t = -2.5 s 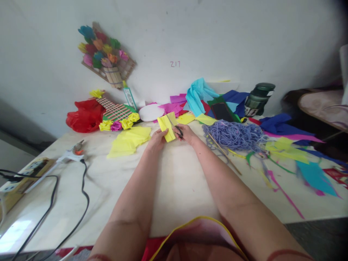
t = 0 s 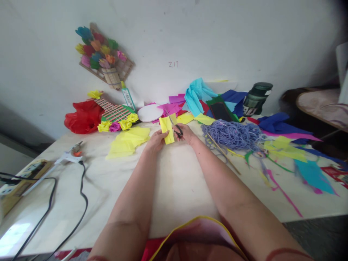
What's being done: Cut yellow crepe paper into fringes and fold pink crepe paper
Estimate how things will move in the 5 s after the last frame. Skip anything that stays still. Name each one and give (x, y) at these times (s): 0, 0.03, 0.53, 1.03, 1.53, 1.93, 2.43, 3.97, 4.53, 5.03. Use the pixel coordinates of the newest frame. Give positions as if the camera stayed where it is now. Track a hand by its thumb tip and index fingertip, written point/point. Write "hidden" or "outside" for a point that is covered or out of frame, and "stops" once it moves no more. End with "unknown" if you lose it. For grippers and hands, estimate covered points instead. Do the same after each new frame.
left hand: (170, 132)/(172, 129) (170, 132)/(172, 129) (169, 131)/(170, 128) (165, 130)/(165, 128) (165, 130)/(166, 128) (171, 132)/(172, 129) (169, 131)/(167, 128) (159, 129)/(157, 130) (165, 128)/(164, 127) (164, 128)/(164, 127)

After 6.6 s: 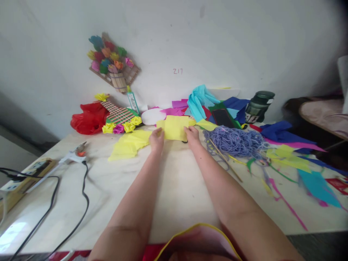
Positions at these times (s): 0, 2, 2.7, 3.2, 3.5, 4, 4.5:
black-handled scissors: (185, 141) (185, 141) (185, 141) (185, 141) (185, 141) (185, 141) (183, 133)
folded yellow crepe paper piece: (176, 128) (175, 134) (175, 135) (173, 134) (171, 134) (169, 135) (167, 134)
right hand: (185, 127)/(188, 131) (184, 130)/(187, 133) (183, 130)/(189, 134) (182, 129)/(186, 134) (180, 131)/(183, 135) (183, 128)/(183, 132) (185, 137)/(186, 133)

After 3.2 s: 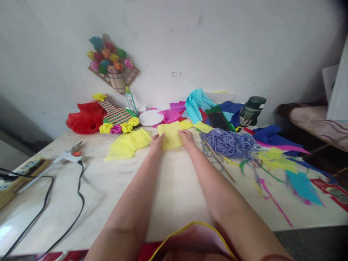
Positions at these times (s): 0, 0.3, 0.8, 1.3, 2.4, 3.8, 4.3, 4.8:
black-handled scissors: (181, 139) (181, 139) (181, 139) (180, 134) (191, 133) hidden (194, 135) (194, 135)
right hand: (179, 131)/(183, 136) (177, 132)/(180, 137) (180, 130)/(180, 133) (182, 139)/(183, 134) (189, 134)/(192, 133) unknown

